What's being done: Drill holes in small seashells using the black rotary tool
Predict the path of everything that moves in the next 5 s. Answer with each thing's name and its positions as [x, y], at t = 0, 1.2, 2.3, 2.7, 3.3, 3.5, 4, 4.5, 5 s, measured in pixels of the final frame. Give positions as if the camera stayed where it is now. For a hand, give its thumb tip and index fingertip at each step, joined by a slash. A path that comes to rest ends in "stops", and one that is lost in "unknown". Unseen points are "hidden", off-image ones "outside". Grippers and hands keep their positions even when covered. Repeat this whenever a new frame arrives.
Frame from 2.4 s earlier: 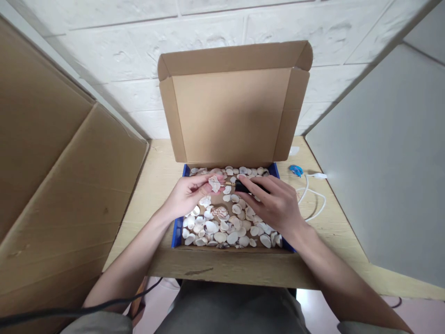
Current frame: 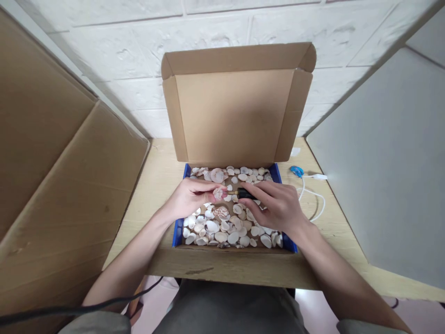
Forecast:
small white ribbed seashell: [218, 194] [226, 193] [213, 178] [217, 184] stops
left hand: [219, 195]/[227, 189] [227, 200]/[232, 186] [217, 182]/[221, 175] [218, 186]/[225, 178] [217, 185]/[224, 178] [218, 185]/[224, 177] [218, 185]/[225, 178] [220, 187]/[224, 181] [221, 188]/[224, 181]
right hand: [242, 198]/[242, 186] [234, 204]/[234, 189] [241, 192]/[243, 179] [240, 193]/[242, 180] [240, 193]/[244, 177] [240, 194]/[243, 178] [241, 193]/[242, 179] stops

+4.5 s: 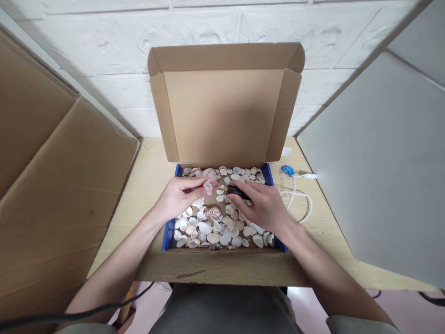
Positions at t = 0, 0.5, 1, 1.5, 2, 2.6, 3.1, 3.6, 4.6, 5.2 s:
small white ribbed seashell: [208, 187] [208, 187] [209, 186] [208, 186] [208, 188] [209, 189] [208, 189] [208, 189] [216, 195] [215, 190]
left hand: [212, 188]/[216, 182] [212, 190]/[216, 182] [212, 190]/[215, 181] [211, 190]/[215, 180] [211, 190]/[215, 181] [210, 191]/[216, 181] [209, 190]/[214, 183] [209, 190]/[215, 182] [219, 200]/[221, 187] [216, 207]/[221, 174]

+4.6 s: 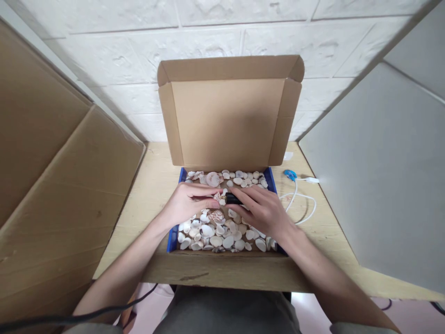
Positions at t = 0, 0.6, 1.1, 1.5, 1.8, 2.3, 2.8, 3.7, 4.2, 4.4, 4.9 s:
small white ribbed seashell: [220, 198] [218, 193] [221, 196] [215, 190] [208, 183] [210, 185] [210, 193] [210, 193] [213, 197] [216, 201] [217, 202]
black rotary tool: [237, 199] [240, 195] [238, 199] [237, 199] [243, 192] [242, 192] [240, 197] [240, 199] [239, 201] [234, 205] [234, 203]
left hand: [222, 203]/[224, 190] [220, 210]/[224, 178] [219, 199]/[222, 190] [220, 201]/[220, 187] [212, 189]/[216, 177] [213, 189]/[216, 180] [214, 195]/[216, 190] [214, 193]/[219, 189] [216, 197]/[219, 192] [219, 205]/[222, 196] [221, 205]/[225, 196]
right hand: [230, 205]/[230, 190] [233, 200]/[232, 186] [230, 204]/[230, 189] [230, 205]/[231, 190] [234, 198]/[238, 184] [234, 198]/[236, 181] [234, 202]/[232, 187] [233, 204]/[233, 190] [232, 206]/[231, 192] [228, 210]/[229, 196] [228, 211]/[228, 196]

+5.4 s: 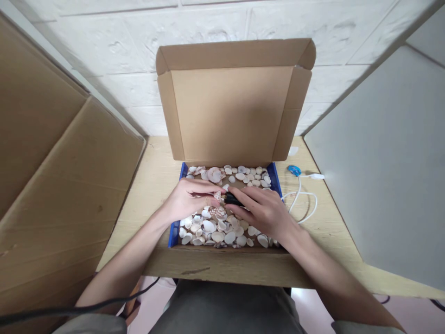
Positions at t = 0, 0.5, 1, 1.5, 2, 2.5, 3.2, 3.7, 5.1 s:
small white ribbed seashell: [218, 197] [218, 195] [212, 182] [211, 184] [213, 184] [212, 185] [212, 185] [212, 186] [219, 194]
left hand: [223, 201]/[226, 192] [222, 200]/[227, 190] [215, 186]/[217, 179] [216, 188]/[215, 180] [216, 188]/[216, 181] [215, 188]/[217, 182] [216, 187]/[216, 181] [216, 189]/[217, 182] [222, 199]/[224, 188]
right hand: [229, 205]/[231, 191] [229, 205]/[230, 190] [234, 198]/[235, 183] [234, 197]/[236, 183] [234, 197]/[234, 182] [234, 198]/[234, 182] [235, 197]/[233, 182] [236, 197]/[234, 182] [228, 205]/[229, 188]

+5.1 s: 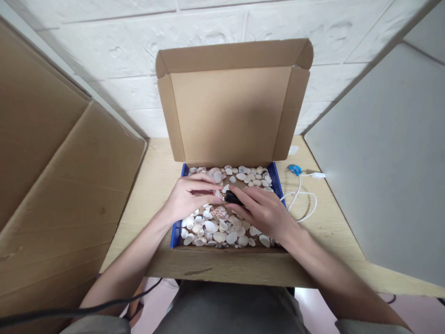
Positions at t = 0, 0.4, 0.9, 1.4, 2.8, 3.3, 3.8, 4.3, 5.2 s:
small white ribbed seashell: [220, 194] [219, 194] [220, 193] [222, 194] [211, 182] [213, 180] [214, 181] [214, 182] [214, 185]
black rotary tool: [236, 199] [236, 199] [236, 197] [238, 196] [243, 194] [245, 188] [244, 187] [243, 190] [244, 191]
left hand: [223, 199]/[225, 188] [223, 199]/[225, 189] [221, 197]/[223, 188] [215, 192]/[227, 183] [211, 184]/[218, 179] [213, 184]/[220, 174] [214, 182]/[223, 175] [216, 185]/[222, 175] [217, 188]/[222, 182]
right hand: [229, 205]/[230, 188] [229, 206]/[230, 190] [229, 204]/[229, 189] [232, 202]/[231, 186] [237, 198]/[237, 189] [239, 192]/[238, 179] [238, 192]/[239, 178] [237, 194]/[236, 181] [237, 195]/[237, 182]

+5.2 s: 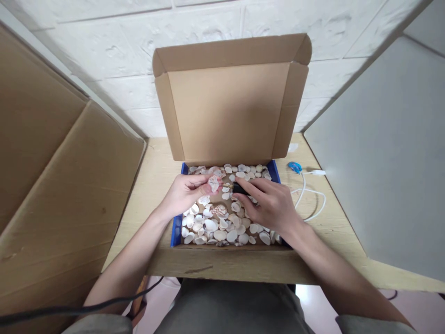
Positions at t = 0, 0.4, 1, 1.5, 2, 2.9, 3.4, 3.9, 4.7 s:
small white ribbed seashell: [213, 184] [214, 184] [213, 183] [213, 183] [221, 190] stops
black rotary tool: [243, 189] [244, 188] [243, 188] [243, 189] [238, 194] stops
left hand: [216, 186]/[222, 180] [217, 187]/[221, 180] [217, 187]/[220, 179] [218, 187]/[221, 179] [221, 195]/[222, 182] [223, 199]/[223, 184] stops
right hand: [237, 193]/[236, 181] [238, 192]/[236, 179] [236, 192]/[235, 179] [236, 194]/[235, 180] [233, 197]/[232, 183] [230, 201]/[229, 186] [239, 200]/[227, 185] stops

